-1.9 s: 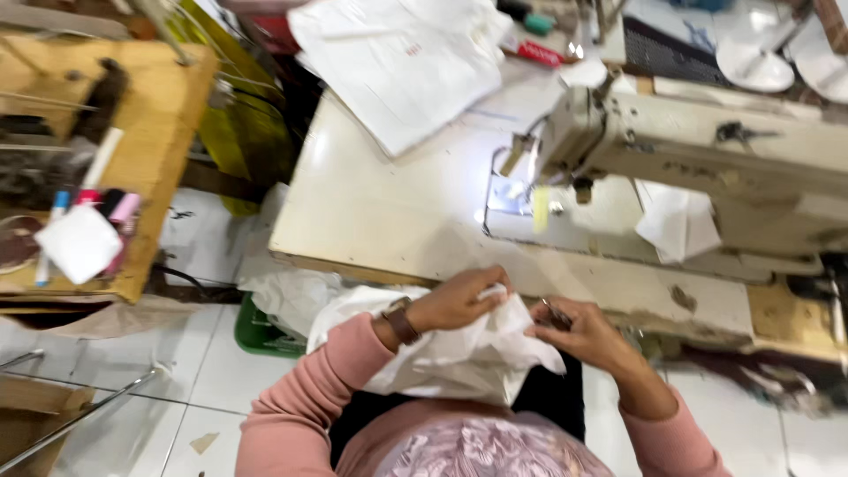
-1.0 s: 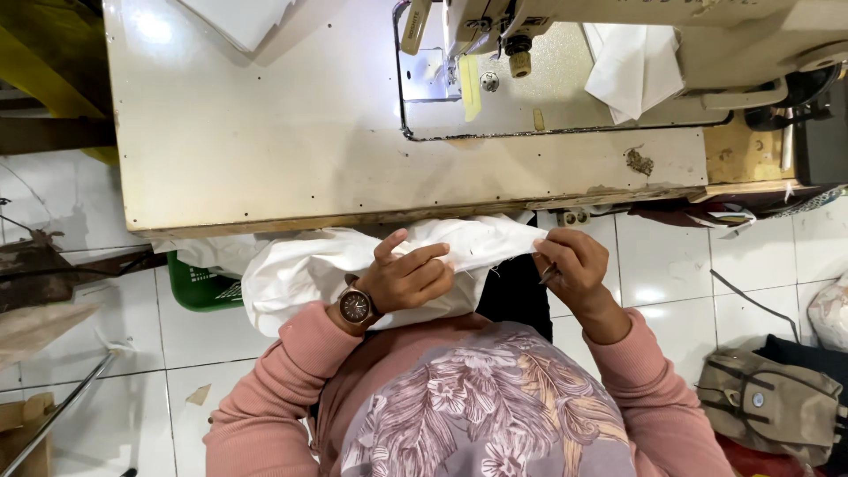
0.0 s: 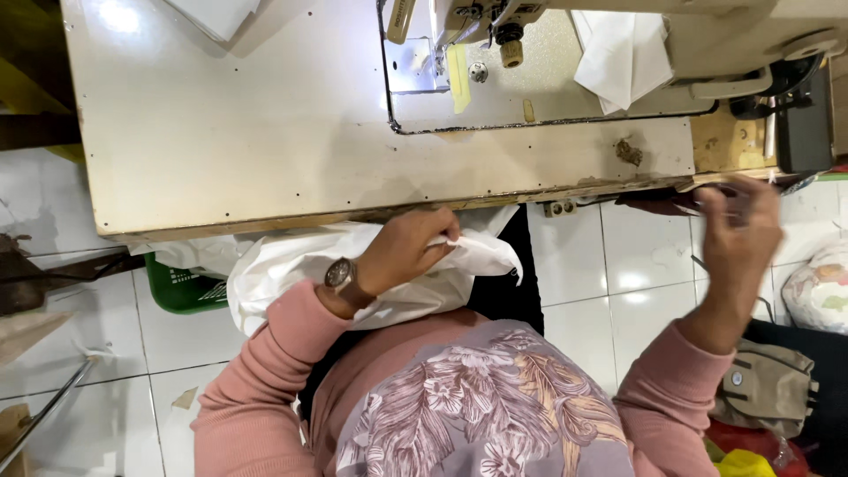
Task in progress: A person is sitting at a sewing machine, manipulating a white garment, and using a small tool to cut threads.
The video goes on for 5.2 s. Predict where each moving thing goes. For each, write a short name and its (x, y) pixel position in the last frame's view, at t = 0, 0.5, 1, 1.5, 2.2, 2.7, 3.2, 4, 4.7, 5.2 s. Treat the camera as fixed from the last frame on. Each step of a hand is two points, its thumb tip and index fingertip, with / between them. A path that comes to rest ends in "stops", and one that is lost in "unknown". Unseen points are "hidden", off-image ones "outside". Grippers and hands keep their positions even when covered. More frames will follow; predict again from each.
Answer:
white garment: (338, 249) (390, 296) (349, 246) (348, 245) (348, 245) (353, 240) (354, 241) (357, 239) (356, 246) (365, 249)
metal thread snips: (735, 205) (537, 250) (507, 225) (499, 226) (495, 227) (508, 227) (507, 229) (516, 237) (538, 241) (539, 252)
left hand: (450, 240)/(449, 240) (465, 233)/(461, 242) (474, 247)/(470, 249) (477, 247)/(463, 244) (477, 245)/(470, 243) (484, 254)/(481, 248) (484, 255)/(476, 249) (486, 263)/(489, 257) (482, 257)/(482, 250) (495, 263)/(495, 255)
right hand: (719, 174)/(742, 191) (516, 265)/(510, 273) (494, 235)/(508, 227) (492, 241)/(512, 233) (489, 245)/(508, 241) (499, 247)/(525, 240) (499, 249)/(516, 247) (506, 262)/(518, 263) (518, 259)/(514, 255) (522, 266)/(519, 254)

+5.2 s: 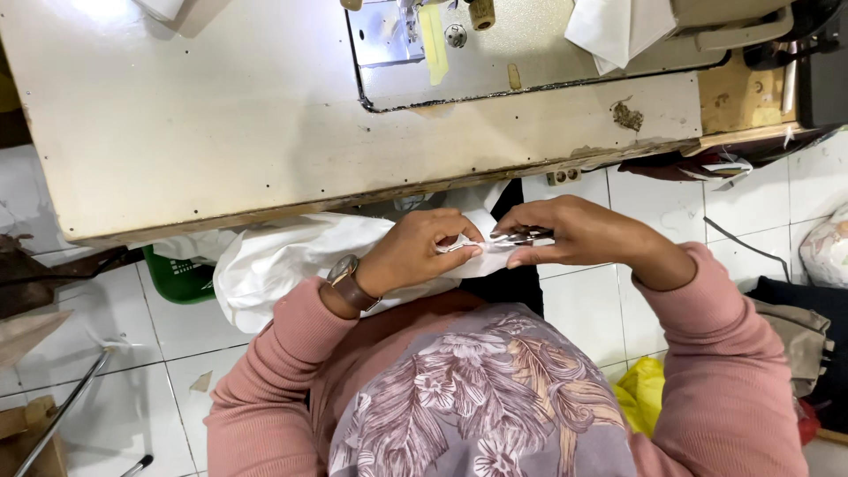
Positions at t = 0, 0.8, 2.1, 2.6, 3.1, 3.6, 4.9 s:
white garment: (338, 244) (361, 259) (368, 254) stops
metal thread snips: (523, 237) (522, 290) (511, 266) (512, 267) (511, 268) (526, 265) (505, 263)
left hand: (476, 251)/(477, 242) (477, 335)/(458, 330) (509, 253)/(503, 241) (507, 250)/(510, 244) (505, 249)/(503, 243) (509, 243)/(503, 229) (505, 245)/(497, 257)
right hand: (505, 253)/(503, 240) (522, 259)/(519, 262) (524, 261)/(500, 271) (524, 262)/(501, 275) (521, 267)/(501, 283) (532, 263)/(506, 267) (514, 255)/(493, 267)

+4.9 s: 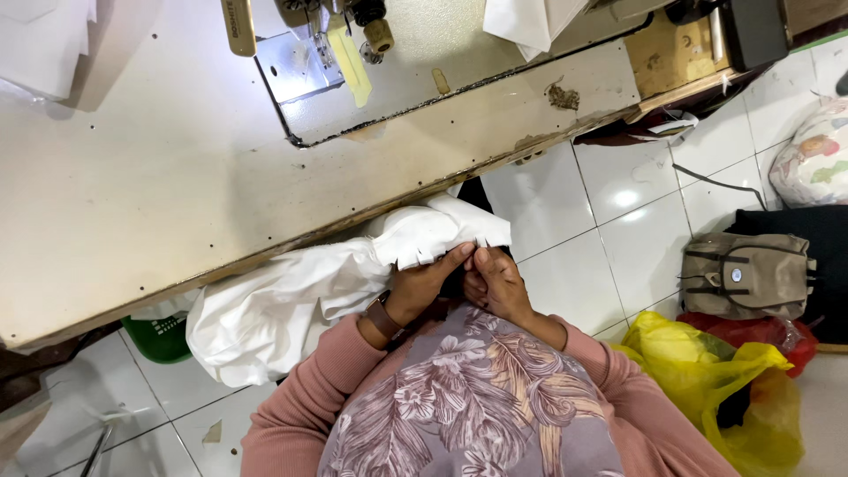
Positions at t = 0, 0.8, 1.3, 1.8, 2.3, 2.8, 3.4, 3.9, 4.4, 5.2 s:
white garment: (338, 278) (398, 235) (349, 264) (345, 262) (344, 260) (341, 260) (344, 261) (337, 260) (339, 261) (350, 297)
metal thread snips: (477, 258) hidden hidden hidden hidden hidden hidden hidden hidden (500, 68)
left hand: (468, 244)/(465, 256) (461, 223)/(458, 203) (476, 226)/(477, 200) (476, 231)/(471, 201) (460, 220)/(470, 203) (459, 221)/(470, 205) (457, 227)/(468, 213) (466, 244)/(468, 217) (465, 242)/(472, 222) (345, 298)/(323, 260)
right hand: (483, 250)/(466, 266) (491, 236)/(478, 251) (498, 234)/(481, 250) (497, 233)/(480, 251) (485, 238)/(471, 261) (482, 236)/(464, 260) (485, 233)/(475, 265) (473, 240)/(463, 267) (479, 243)/(467, 275) (498, 276)/(466, 190)

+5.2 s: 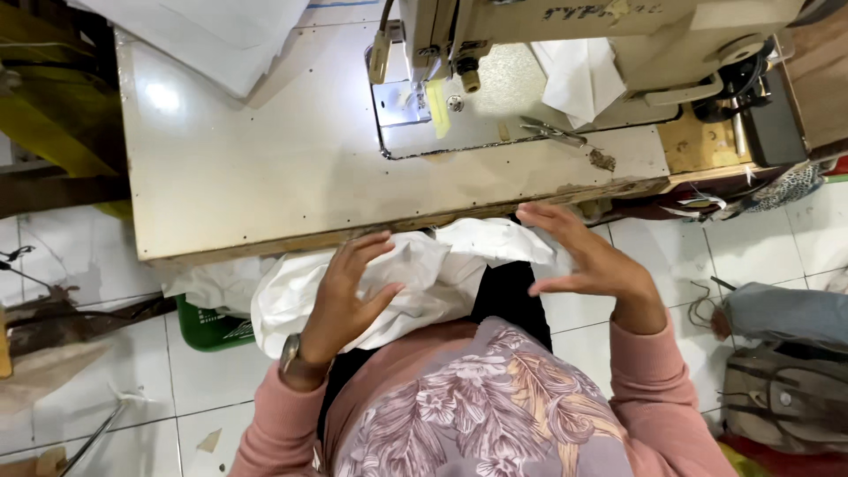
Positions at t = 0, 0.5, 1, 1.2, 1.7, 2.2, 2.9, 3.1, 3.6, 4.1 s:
white garment: (404, 278) (421, 366) (453, 365) (507, 321) (473, 296) (460, 284) (445, 294) (435, 319) (435, 315) (443, 297)
left hand: (400, 278)/(391, 242) (462, 291)/(515, 279) (513, 321)/(514, 318) (516, 283)/(509, 294) (532, 288)/(559, 327) (547, 292)/(551, 262) (460, 197)/(454, 189) (477, 175)/(476, 169) (474, 193)/(474, 193) (482, 217)/(480, 224)
right hand: (528, 293)/(513, 214) (587, 269)/(565, 234) (570, 278)/(548, 263) (566, 241)/(494, 213) (496, 248)/(496, 252) (493, 220)/(496, 228) (508, 247)/(507, 250) (446, 302)/(447, 293) (472, 298)/(471, 286) (515, 203)/(504, 206)

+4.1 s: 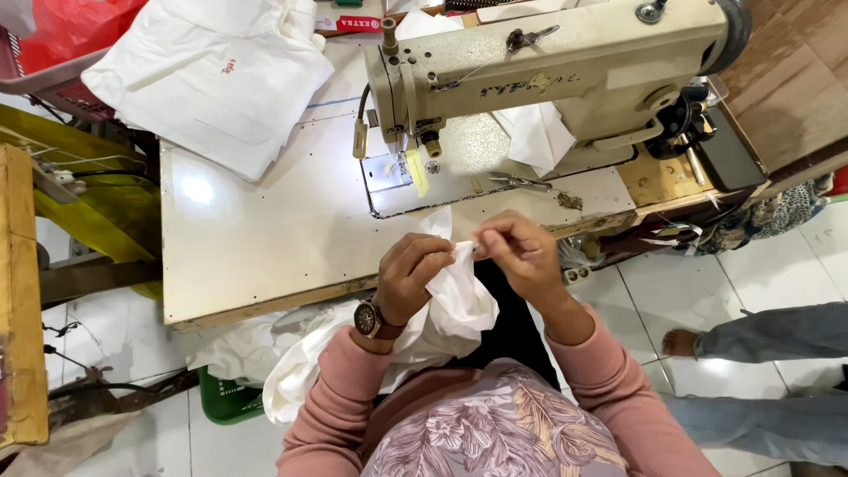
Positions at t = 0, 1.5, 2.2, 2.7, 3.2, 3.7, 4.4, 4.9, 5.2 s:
white garment: (424, 325) (444, 326) (433, 321) (454, 294) (454, 317) (472, 311) (456, 305) (431, 306) (434, 311)
left hand: (451, 252)/(451, 258) (475, 319)/(482, 309) (416, 300)/(440, 272) (372, 288)/(398, 274) (416, 331)/(399, 325) (443, 354)/(453, 343) (470, 324)/(466, 320) (473, 345)/(459, 353) (473, 354)/(463, 357)
right hand: (480, 238)/(472, 242) (547, 287)/(538, 289) (498, 313)/(491, 287) (554, 263)/(554, 279) (530, 338)/(524, 334) (497, 339)/(493, 323) (501, 293)/(496, 300) (488, 286)/(487, 296) (506, 268)/(499, 261)

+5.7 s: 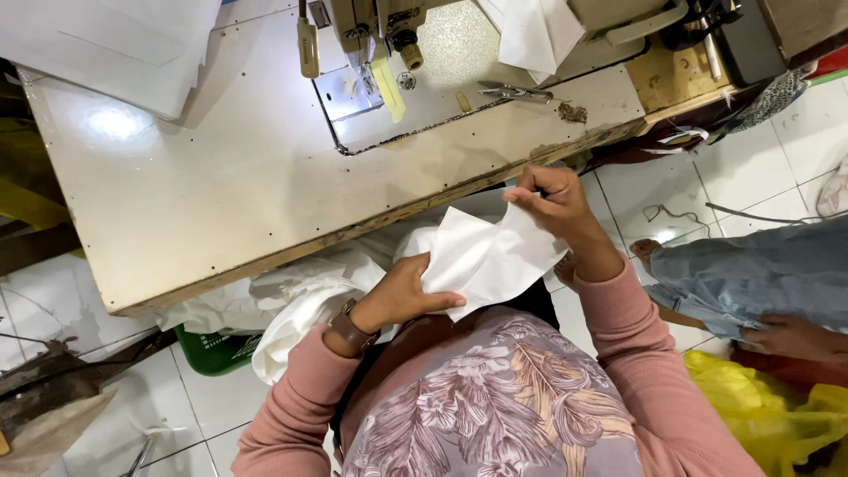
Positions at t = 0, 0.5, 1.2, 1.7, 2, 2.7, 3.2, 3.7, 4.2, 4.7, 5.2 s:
white garment: (457, 265) (462, 261) (456, 261) (484, 246) (492, 253) (462, 242) (463, 255) (482, 255) (486, 263) (492, 255) (480, 240)
left hand: (453, 300)/(439, 285) (472, 306)/(467, 303) (447, 296)/(438, 286) (484, 259)/(481, 250) (494, 274)/(490, 260) (486, 291)/(483, 298) (473, 353)/(477, 337) (439, 323)/(469, 311) (459, 347)/(456, 337) (460, 282)/(455, 271) (442, 251)/(437, 263)
right hand: (503, 194)/(520, 209) (479, 190)/(502, 200) (503, 207)/(496, 211) (508, 211)/(506, 212) (513, 209)/(509, 202) (494, 303)/(511, 284) (521, 324)/(524, 315) (542, 298)/(550, 291) (542, 314)/(559, 303) (538, 240)/(559, 240) (562, 193)/(555, 185)

